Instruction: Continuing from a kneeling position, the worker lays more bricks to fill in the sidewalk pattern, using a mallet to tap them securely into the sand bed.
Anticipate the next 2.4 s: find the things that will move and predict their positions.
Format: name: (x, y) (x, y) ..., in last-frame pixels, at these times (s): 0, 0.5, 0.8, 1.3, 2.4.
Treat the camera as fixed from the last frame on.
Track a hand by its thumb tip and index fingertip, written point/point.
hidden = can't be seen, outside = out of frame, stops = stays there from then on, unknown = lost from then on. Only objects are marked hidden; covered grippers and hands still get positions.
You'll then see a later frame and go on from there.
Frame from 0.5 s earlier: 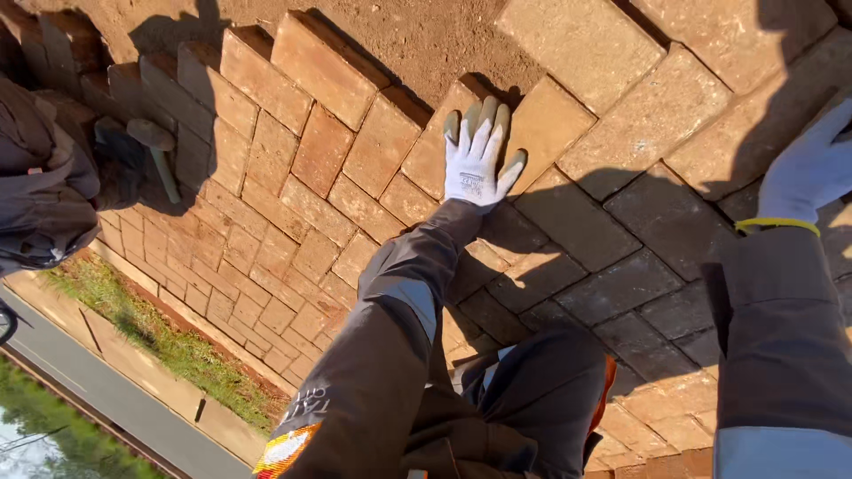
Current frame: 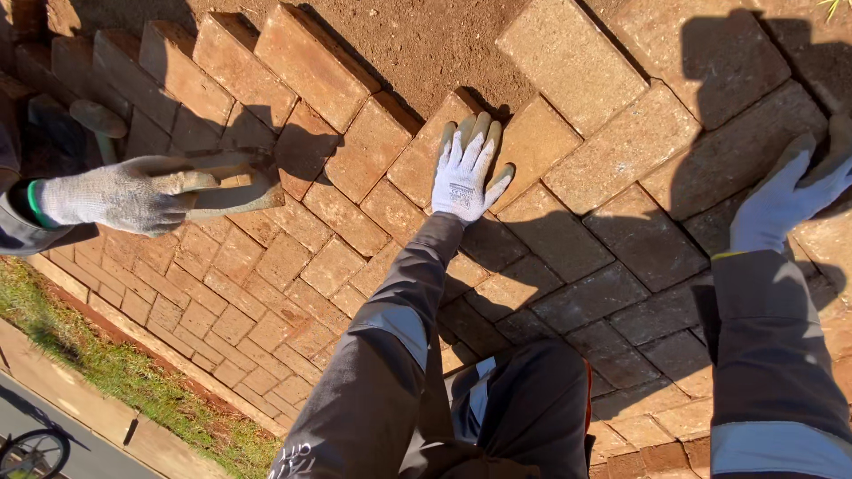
left hand: (512, 171)/(499, 129) (489, 186)/(490, 155) (383, 222)/(399, 201) (387, 197)/(405, 190) (474, 187)/(470, 154)
right hand: (824, 140)/outside (640, 304)/(675, 300) (630, 312)/(665, 309) (625, 319)/(671, 318) (625, 295)/(667, 305)

